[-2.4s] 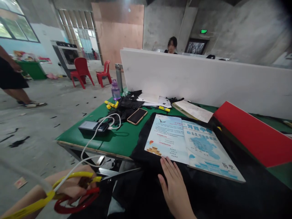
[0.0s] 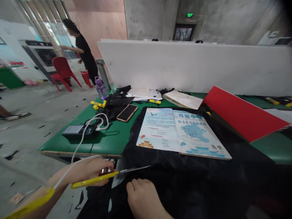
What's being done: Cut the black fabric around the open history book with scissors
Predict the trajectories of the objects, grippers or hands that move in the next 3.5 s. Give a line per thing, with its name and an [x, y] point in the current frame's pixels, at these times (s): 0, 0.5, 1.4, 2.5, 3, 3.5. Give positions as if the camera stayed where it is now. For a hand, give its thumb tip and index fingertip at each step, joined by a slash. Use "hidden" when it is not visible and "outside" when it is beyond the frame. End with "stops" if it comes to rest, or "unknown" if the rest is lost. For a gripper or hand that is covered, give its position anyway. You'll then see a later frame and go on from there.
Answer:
scissors with yellow and red handles: [113, 175] [120, 172] [123, 171] [122, 170] [119, 173] [105, 180]
large black fabric sheet: [180, 170] [180, 170] [180, 170] [181, 168] [184, 168] [186, 169]
left hand: [102, 180]/[111, 177] [113, 176]/[119, 173] [119, 174]/[120, 170] [114, 179]/[119, 173] [106, 179]/[111, 180] [99, 192]/[101, 190]
right hand: [132, 190]/[130, 195] [130, 189]/[128, 194] [130, 187]/[129, 192] [159, 169]/[150, 165] [169, 158]/[158, 153] [170, 158]/[161, 152]

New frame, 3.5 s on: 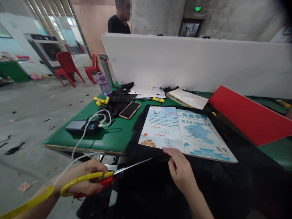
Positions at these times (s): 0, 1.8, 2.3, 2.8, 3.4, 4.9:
scissors with yellow and red handles: [107, 177] [110, 179] [131, 172] [138, 168] [142, 167] [141, 167]
large black fabric sheet: [190, 170] [182, 172] [183, 173] [183, 173] [183, 172] [180, 171]
left hand: [100, 188]/[103, 186] [99, 184]/[109, 183] [121, 177]/[126, 179] [127, 171]/[130, 174] [133, 169]/[135, 171] [132, 172]/[135, 173]
right hand: [173, 159]/[164, 152] [154, 179]/[149, 174] [155, 182]/[150, 185] [154, 181]/[149, 185] [154, 180]/[149, 183] [185, 171]/[175, 161]

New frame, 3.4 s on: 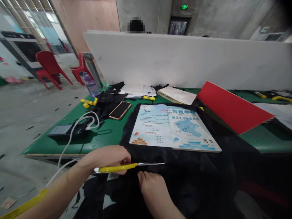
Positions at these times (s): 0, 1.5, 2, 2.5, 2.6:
scissors with yellow and red handles: [131, 166] [131, 166] [124, 169] [116, 172] [119, 171]
right hand: [146, 177]/[140, 181] [173, 165]/[163, 156] [180, 159]/[169, 152] [174, 162]/[167, 155] [167, 167]/[161, 161]

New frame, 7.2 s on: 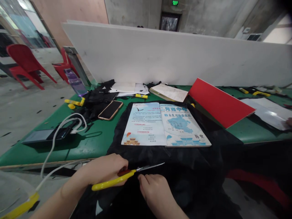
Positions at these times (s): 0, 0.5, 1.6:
scissors with yellow and red handles: [130, 173] [139, 168] [137, 168]
left hand: [123, 178]/[123, 176] [133, 174]/[131, 171] [133, 172]/[131, 169]

